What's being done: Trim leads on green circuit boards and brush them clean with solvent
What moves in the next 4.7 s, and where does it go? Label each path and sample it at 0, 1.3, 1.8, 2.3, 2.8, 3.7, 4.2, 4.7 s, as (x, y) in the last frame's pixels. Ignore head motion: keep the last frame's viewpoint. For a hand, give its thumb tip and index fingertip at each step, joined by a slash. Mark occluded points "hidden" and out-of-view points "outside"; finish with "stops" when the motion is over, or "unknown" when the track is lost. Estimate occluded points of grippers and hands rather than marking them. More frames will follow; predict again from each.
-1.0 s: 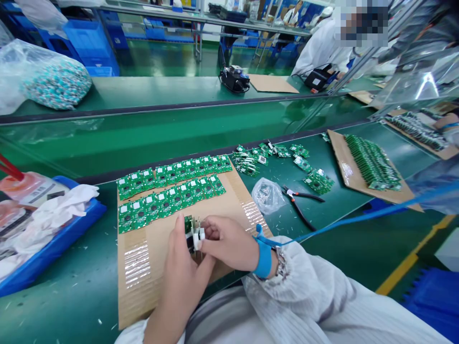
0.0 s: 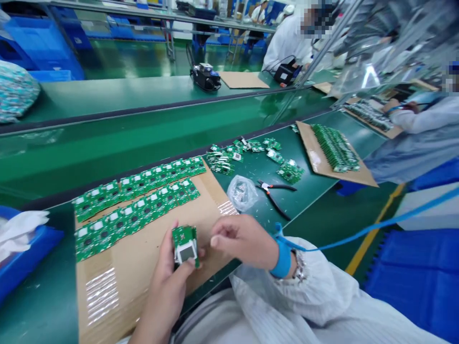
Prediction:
black-handled cutting pliers: (271, 193) (292, 210) (291, 203) (287, 198) (285, 197) (284, 199) (286, 201) (286, 193)
small stack of green circuit boards: hidden (245, 221) (248, 217) (250, 218) (251, 219) (249, 221) (255, 220) (248, 224)
right hand: (213, 233)/(216, 234) (290, 231)/(268, 209) (284, 215)/(282, 188) (280, 209)/(277, 187) (280, 206)/(275, 190) (280, 213)/(271, 195) (288, 217)/(277, 209) (284, 204)/(283, 188)

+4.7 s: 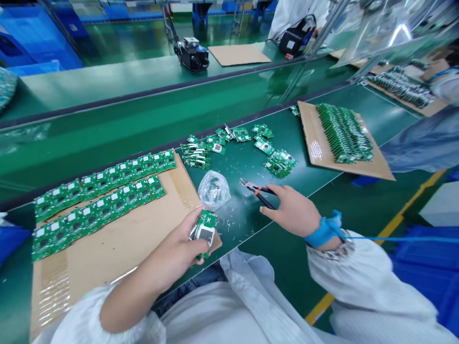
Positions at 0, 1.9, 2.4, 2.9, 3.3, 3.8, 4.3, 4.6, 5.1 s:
black-handled cutting pliers: (260, 193) hidden (222, 214) (222, 214) (222, 214) (222, 214) (222, 214) (251, 197) (274, 201)
small stack of green circuit boards: (205, 230) (137, 245) (134, 242) (132, 245) (131, 246) (124, 257) (132, 252) (156, 245) (185, 237)
green circuit board: hidden hidden (137, 234) (169, 203) (185, 179) (182, 178) stops
left hand: (209, 243)/(209, 208) (131, 249)/(131, 224) (133, 251)/(131, 224) (131, 245)/(121, 222) (130, 249)/(119, 224) (125, 263)/(109, 231) (132, 254)/(133, 230) (158, 245)/(158, 223) (193, 234)/(189, 217)
right hand: (261, 205)/(264, 186) (174, 181)/(173, 177) (117, 259)/(133, 234) (172, 203)/(171, 208) (186, 177)/(184, 175) (186, 177)/(185, 174) (224, 178)/(225, 166) (255, 217)/(266, 185) (280, 204)/(255, 207)

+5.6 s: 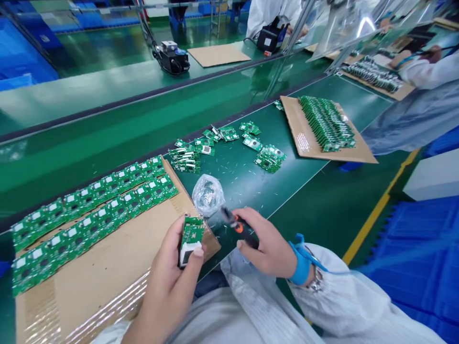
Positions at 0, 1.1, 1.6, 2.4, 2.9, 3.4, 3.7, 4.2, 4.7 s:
black-handled cutting pliers: (240, 228) (223, 219) (222, 221) (253, 188) (249, 197) stops
small stack of green circuit boards: (191, 240) (190, 233) (191, 230) (178, 256) outside outside outside outside outside
green circuit board: hidden hidden hidden hidden (113, 319) outside (34, 326) (39, 319) (45, 316)
left hand: (198, 241)/(187, 217) (198, 239)/(188, 216) (201, 235)/(203, 217) (190, 251)/(187, 226) (143, 294)/(121, 260) outside/(17, 310) outside/(10, 338) (37, 334)/(47, 303) outside/(42, 317)
right hand: (238, 243)/(227, 219) (231, 223)/(225, 202) (231, 224)/(223, 206) (251, 198)/(259, 182) (109, 341)/(140, 327) (57, 329)/outside (68, 302)/(60, 307) (68, 302)/(70, 283) (82, 302)/(70, 287)

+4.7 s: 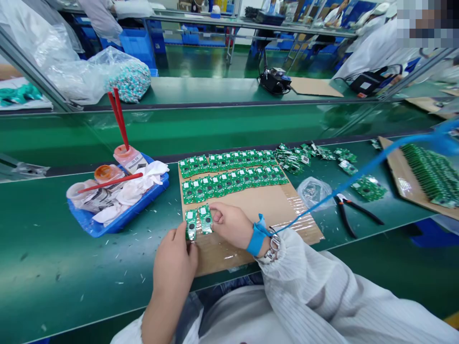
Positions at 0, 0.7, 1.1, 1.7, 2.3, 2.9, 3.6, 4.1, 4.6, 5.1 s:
long red paintbrush: (109, 183) (109, 183) (95, 177) (27, 175) (21, 157) outside (43, 143) (39, 137) (330, 143) (371, 185)
left hand: (188, 241)/(185, 222) (184, 240)/(183, 227) (142, 252)/(148, 247) (156, 268)/(164, 268) (147, 263)/(157, 265) (148, 264)/(158, 265) (142, 260)/(151, 262) (140, 257)/(148, 259) (139, 254)/(141, 256) (205, 210)/(199, 214)
right hand: (214, 224)/(205, 211) (206, 219)/(197, 205) (77, 172)/(84, 190) (8, 176)/(44, 187) (4, 153)/(35, 174) outside/(13, 165) (16, 129)/(46, 156) outside/(38, 157) (315, 123)/(293, 144) (371, 176)/(367, 178)

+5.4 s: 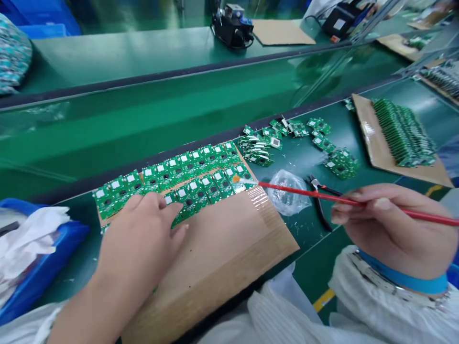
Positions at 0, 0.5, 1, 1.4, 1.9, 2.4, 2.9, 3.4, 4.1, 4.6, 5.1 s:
long red paintbrush: (351, 203) (316, 214) (303, 217) (303, 219) (318, 216) (321, 219) (338, 211) (345, 218) (359, 209) (368, 214) (369, 206)
left hand: (181, 221)/(177, 207) (198, 203)/(189, 187) (199, 203)/(189, 189) (199, 203)/(189, 190) (206, 204)/(196, 184) (212, 198)/(204, 185) (221, 198)/(212, 181) (224, 194)/(215, 181) (235, 190)/(227, 178) (236, 189)/(227, 179) (245, 185)/(236, 174)
right hand: (364, 201)/(356, 196) (277, 208)/(277, 214) (264, 209)/(263, 214) (266, 209)/(265, 218) (290, 206)/(289, 213) (283, 207)/(283, 215) (307, 197)/(304, 207) (298, 201)/(297, 211) (309, 192)/(307, 200) (324, 197)/(323, 206) (322, 189)/(319, 198)

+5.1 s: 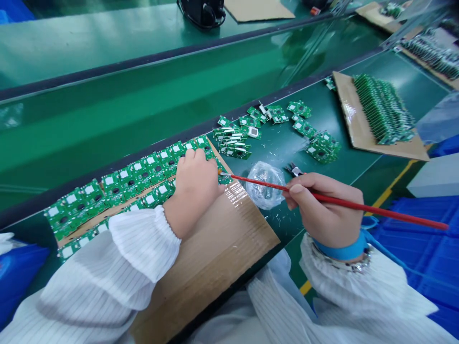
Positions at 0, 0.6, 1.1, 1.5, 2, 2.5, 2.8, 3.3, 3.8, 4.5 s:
long red paintbrush: (335, 201) (359, 204) (267, 290) outside outside outside outside outside outside outside
left hand: (221, 183)/(211, 172) (224, 183)/(212, 171) outside/(67, 317) (107, 327)/(96, 316) (113, 321)/(103, 288) (113, 318)/(105, 287) (113, 317)/(107, 286) (113, 319)/(106, 289) (125, 306)/(116, 279) (128, 302)/(118, 275)
right hand: (290, 185)/(288, 195) (320, 186)/(317, 197) (276, 308)/(283, 275) outside outside outside outside outside outside outside

